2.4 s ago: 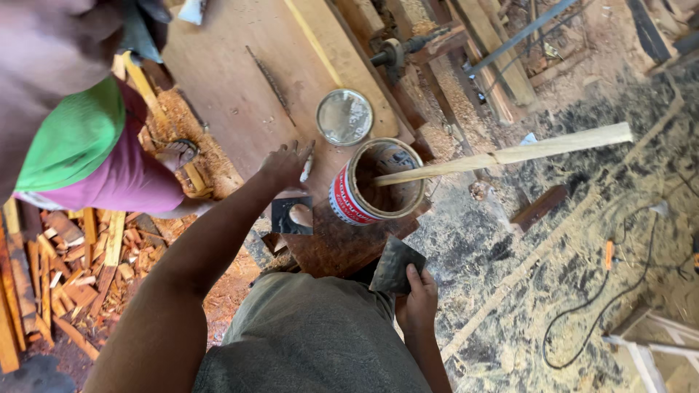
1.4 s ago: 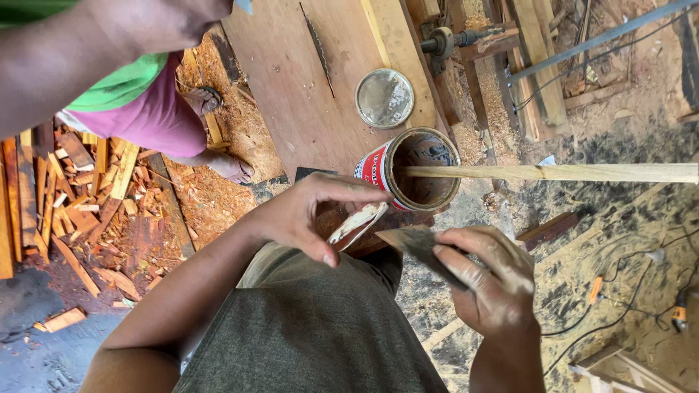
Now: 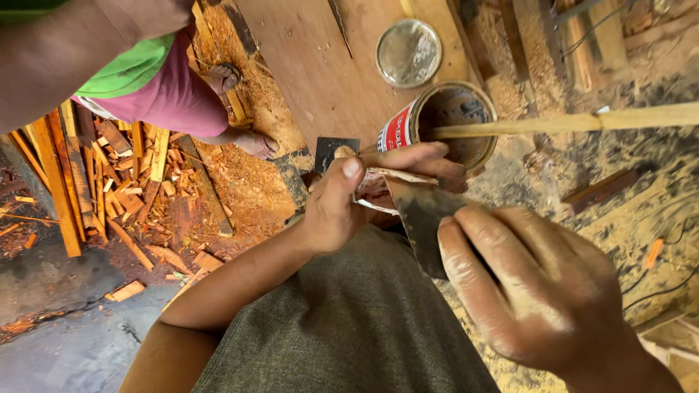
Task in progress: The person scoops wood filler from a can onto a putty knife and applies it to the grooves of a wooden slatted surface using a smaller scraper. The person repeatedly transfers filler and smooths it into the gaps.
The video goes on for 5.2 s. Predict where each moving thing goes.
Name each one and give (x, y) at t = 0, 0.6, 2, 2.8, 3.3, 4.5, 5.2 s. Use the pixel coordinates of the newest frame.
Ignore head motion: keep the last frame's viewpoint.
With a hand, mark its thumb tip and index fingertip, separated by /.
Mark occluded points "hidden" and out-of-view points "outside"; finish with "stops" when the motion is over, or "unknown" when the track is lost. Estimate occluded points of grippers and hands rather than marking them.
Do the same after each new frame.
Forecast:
small white and red hardener tube: (382, 189) (403, 194) (404, 172) (414, 183) (416, 179) (422, 177) (420, 183)
small dark metal scraper: (428, 222) (447, 216) (421, 236) (457, 205) (467, 202) (449, 194) (450, 200)
left hand: (357, 156)/(433, 151) (365, 150)/(441, 134) (373, 143)/(425, 112) (372, 138)/(436, 110) (374, 136)/(433, 113) (373, 136)/(430, 112) (377, 140)/(441, 120)
right hand: (466, 245)/(456, 221) (452, 223)/(460, 210) (426, 242)/(424, 244) (467, 213)/(471, 214) (472, 207)/(483, 200) (455, 198)/(462, 193) (458, 204)/(464, 197)

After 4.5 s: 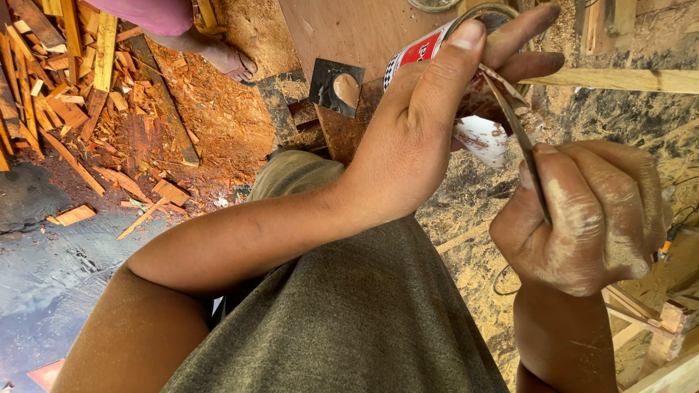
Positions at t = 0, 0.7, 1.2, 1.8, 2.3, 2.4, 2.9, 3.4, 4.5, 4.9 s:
small white and red hardener tube: (487, 118) (482, 127) (479, 127) (478, 126) (481, 123) (481, 123) (474, 125) (348, 10) (383, 23) (383, 23)
small dark metal scraper: (521, 144) (515, 153) (542, 154) (530, 156) (530, 145) (532, 145) (529, 146) (610, 177) (483, 166) (494, 146)
wide black square putty blade with filler: (335, 87) (335, 87) (335, 87) (335, 87) (335, 87) (335, 87) (335, 87) (335, 87) (326, 94) (376, 79)
left hand: (454, 47)/(522, 26) (461, 54)/(535, 40) (466, 57)/(532, 45) (467, 50)/(528, 43) (466, 50)/(529, 40) (469, 52)/(532, 41) (473, 46)/(533, 40) outside (309, 92)/(305, 91) (339, 96)/(355, 69)
right hand: (528, 151)/(541, 145) (524, 159)/(536, 151) (558, 166)/(573, 158) (536, 163)/(551, 156) (540, 154)/(557, 142) (541, 152)/(556, 140) (543, 143)/(553, 139) (632, 196)/(646, 175) (497, 170)/(501, 149) (499, 156)/(519, 143)

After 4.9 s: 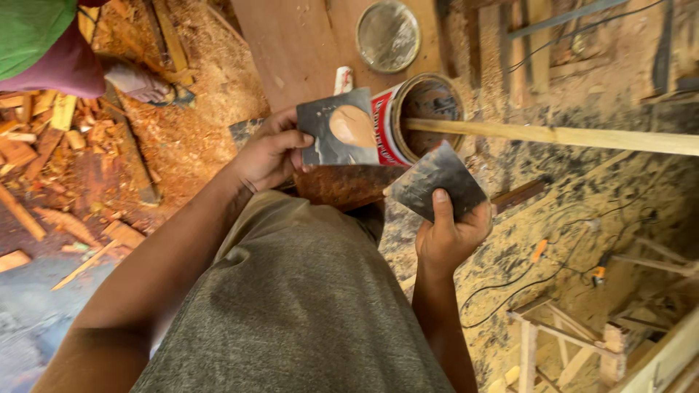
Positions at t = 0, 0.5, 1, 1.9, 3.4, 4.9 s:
small dark metal scraper: (437, 184) (508, 201) (500, 176) (515, 202) (485, 207) (525, 201)
wide black square putty blade with filler: (339, 129) (444, 147) (444, 127) (441, 165) (448, 182) (463, 189)
left hand: (307, 142)/(321, 120) (410, 144)/(438, 108) (412, 118)/(438, 94) (409, 158)/(441, 123) (421, 179)/(455, 156) (430, 182)/(465, 167)
right hand: (441, 193)/(455, 182) (502, 206)/(523, 192) (502, 198)/(505, 182) (536, 218)/(518, 201) (514, 219)/(499, 200) (534, 227)/(520, 215)

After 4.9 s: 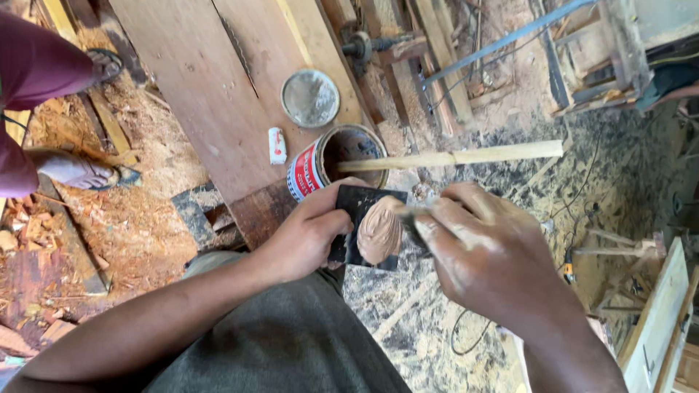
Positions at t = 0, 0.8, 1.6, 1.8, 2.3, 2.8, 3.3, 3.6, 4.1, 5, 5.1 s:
small dark metal scraper: (417, 227) (381, 276) (388, 260) (379, 270) (382, 262) (403, 237) (380, 272) (383, 293) (436, 328) outside outside
wide black square putty blade with filler: (369, 227) (359, 240) (350, 226) (350, 233) (350, 230) (327, 215) (321, 223) (318, 240) (379, 292) outside outside
left hand: (344, 226)/(372, 208) (338, 230)/(364, 209) (328, 222)/(353, 201) (328, 226)/(352, 206) (329, 226)/(357, 206) (297, 211)/(319, 188) (291, 217)/(305, 215) (288, 231)/(304, 231) (353, 274)/(379, 264) outside outside
right hand: (429, 247)/(416, 240) (404, 253)/(397, 251) (399, 250)/(393, 248) (389, 244)/(385, 247) (389, 249)/(379, 239) (406, 234)/(402, 226) (390, 292)/(377, 269) (394, 316)/(380, 293) (449, 327)/(440, 315) outside outside

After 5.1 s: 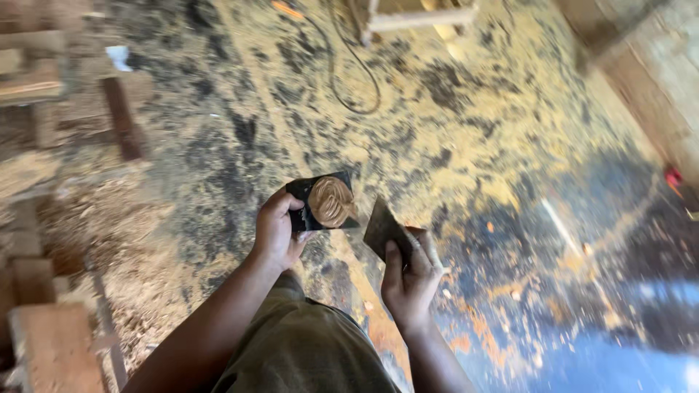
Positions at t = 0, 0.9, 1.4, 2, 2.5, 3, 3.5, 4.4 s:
small dark metal scraper: (388, 231) (572, 129) (619, 33) outside outside outside outside outside
wide black square putty blade with filler: (323, 202) (527, 77) (584, 36) outside outside outside outside outside
left hand: (297, 198)/(311, 189) (520, 63)/(519, 69) (580, 20)/(574, 26) outside outside outside outside outside
right hand: (392, 242)/(389, 229) (583, 127)/(579, 126) (620, 28)/(614, 30) outside outside outside outside outside

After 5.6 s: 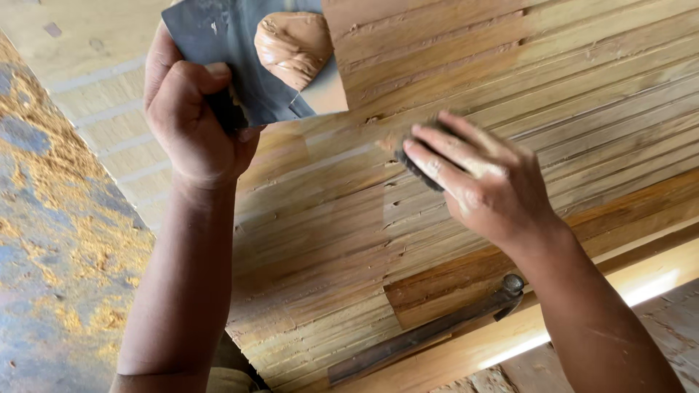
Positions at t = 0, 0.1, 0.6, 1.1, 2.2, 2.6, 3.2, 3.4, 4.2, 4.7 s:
small dark metal scraper: (421, 153) (423, 130) (416, 124) (445, 113) (453, 159) (472, 109) (508, 106) (534, 88) (487, 92) (353, 125)
wide black square putty blade with filler: (259, 62) (254, 67) (263, 129) (285, 150) (328, 82) (334, 127) (339, 143) (349, 146) (307, 167) (263, 191)
left hand: (208, 70)/(226, 34) (201, 81)/(219, 38) (219, 142)/(241, 102) (246, 160)/(273, 113) (317, 113)/(319, 105) (297, 132)/(326, 88) (298, 150)/(324, 112) (309, 145)/(339, 106) (268, 176)/(292, 136) (222, 198)/(241, 168)
right hand: (437, 149)/(411, 148) (434, 138)/(408, 135) (420, 139)/(398, 126) (445, 124)/(431, 117) (462, 158)/(449, 155) (468, 117)/(456, 106) (508, 111)/(496, 108) (534, 89)/(524, 87) (477, 105)/(479, 86) (371, 144)/(359, 120)

